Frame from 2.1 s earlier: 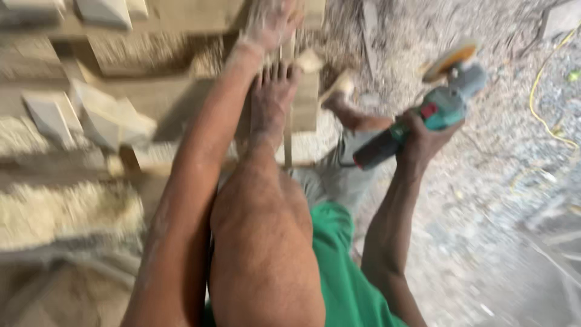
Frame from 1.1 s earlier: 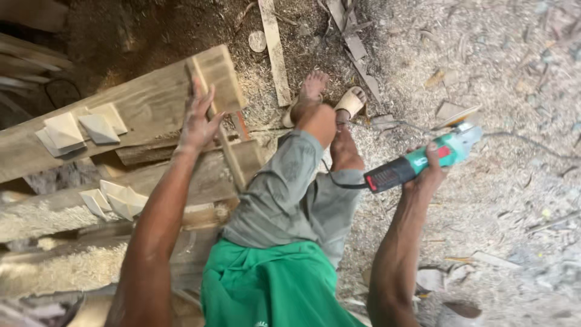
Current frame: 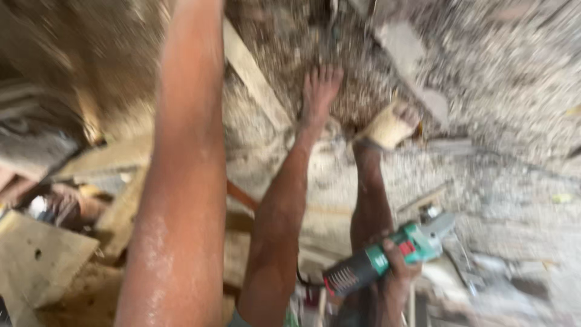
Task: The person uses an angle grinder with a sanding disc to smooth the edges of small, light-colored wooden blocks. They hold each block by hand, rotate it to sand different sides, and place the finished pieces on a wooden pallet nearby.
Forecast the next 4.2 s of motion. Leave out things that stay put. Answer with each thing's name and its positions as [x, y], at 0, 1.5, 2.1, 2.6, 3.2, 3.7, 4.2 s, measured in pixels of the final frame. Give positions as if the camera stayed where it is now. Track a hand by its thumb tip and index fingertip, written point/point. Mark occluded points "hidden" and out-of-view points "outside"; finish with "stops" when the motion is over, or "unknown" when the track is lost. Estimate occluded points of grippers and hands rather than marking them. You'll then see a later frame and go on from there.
teal angle grinder with orange sanding disc: [392, 254] [436, 194] [443, 166] [404, 154] [400, 161] stops
light pyramid-shaped wooden block: hidden [325, 61] outside outside [343, 17] [358, 39] [356, 46]
right hand: [386, 244]/[402, 228] [436, 188]/[461, 186] [440, 159]/[467, 150] [399, 148]/[418, 140] [394, 154]/[415, 148] [390, 155]/[410, 149] [390, 152]/[412, 146]

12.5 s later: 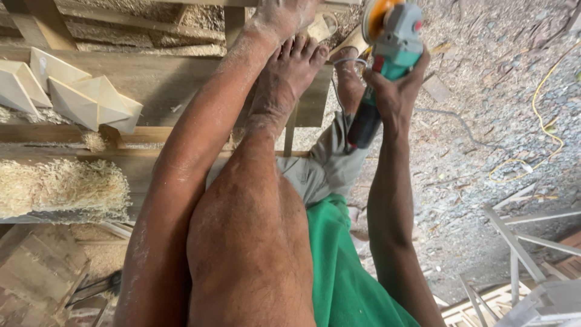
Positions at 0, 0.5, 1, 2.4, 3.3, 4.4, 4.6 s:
teal angle grinder with orange sanding disc: [388, 71] [397, 81] [398, 63] [396, 29] [412, 45] [400, 68] [397, 66]
right hand: [369, 72]/[415, 39] [383, 78]/[422, 56] [378, 63]/[425, 34] [376, 38]/outside [399, 43]/[432, 26] [388, 66]/[417, 49] [382, 66]/[412, 48]

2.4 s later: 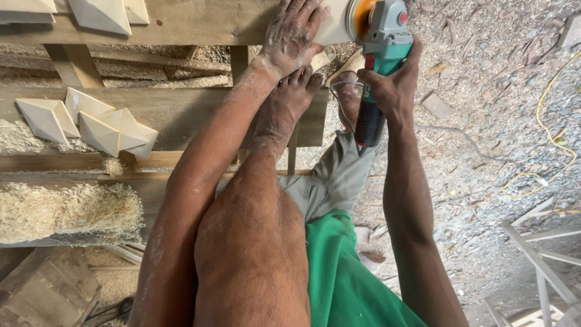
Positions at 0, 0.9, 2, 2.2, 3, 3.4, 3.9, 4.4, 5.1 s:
teal angle grinder with orange sanding disc: [381, 62] [398, 75] [389, 97] [385, 95] [375, 90] [379, 86] [371, 69] [375, 56] [388, 53]
light pyramid-shaped wooden block: [332, 20] [345, 15] outside outside [313, 11] [324, 16] [319, 17] [323, 18] [325, 17]
left hand: [326, 51]/[327, 6] [344, 31]/outside [322, 3]/outside outside [305, 14]/[294, 1] [320, 22]/outside [310, 44]/[307, 5] [311, 41]/[310, 4] [312, 43]/[312, 5]
right hand: [364, 71]/[406, 32] [385, 75]/[416, 57] [376, 95]/[403, 79] [370, 96]/[398, 78] [357, 94]/[396, 67] [359, 89]/[401, 62] [350, 84]/[391, 47] [355, 68]/[394, 30] [368, 62]/[412, 30]

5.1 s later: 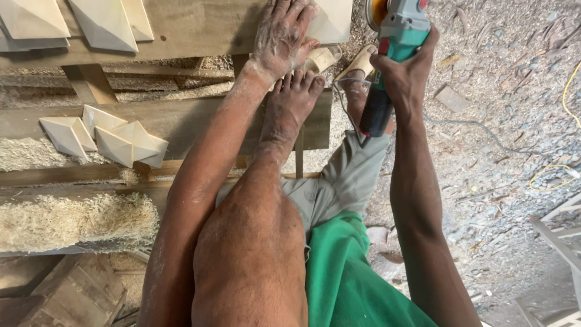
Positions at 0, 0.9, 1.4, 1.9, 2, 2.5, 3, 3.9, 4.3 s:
teal angle grinder with orange sanding disc: [395, 50] [379, 57] [398, 56] [389, 86] [390, 91] [392, 102] [391, 106] [386, 114] [391, 120]
light pyramid-shaped wooden block: [327, 18] [332, 21] [335, 23] [332, 16] [327, 27] [329, 40] [329, 42] [185, 20] [72, 40]
right hand: [375, 60]/[420, 24] [359, 69]/[397, 28] [383, 56]/[419, 35] [375, 88]/[407, 66] [378, 91]/[406, 70] [382, 101]/[406, 80] [383, 104]/[404, 86] [378, 106]/[390, 90] [383, 110]/[398, 90]

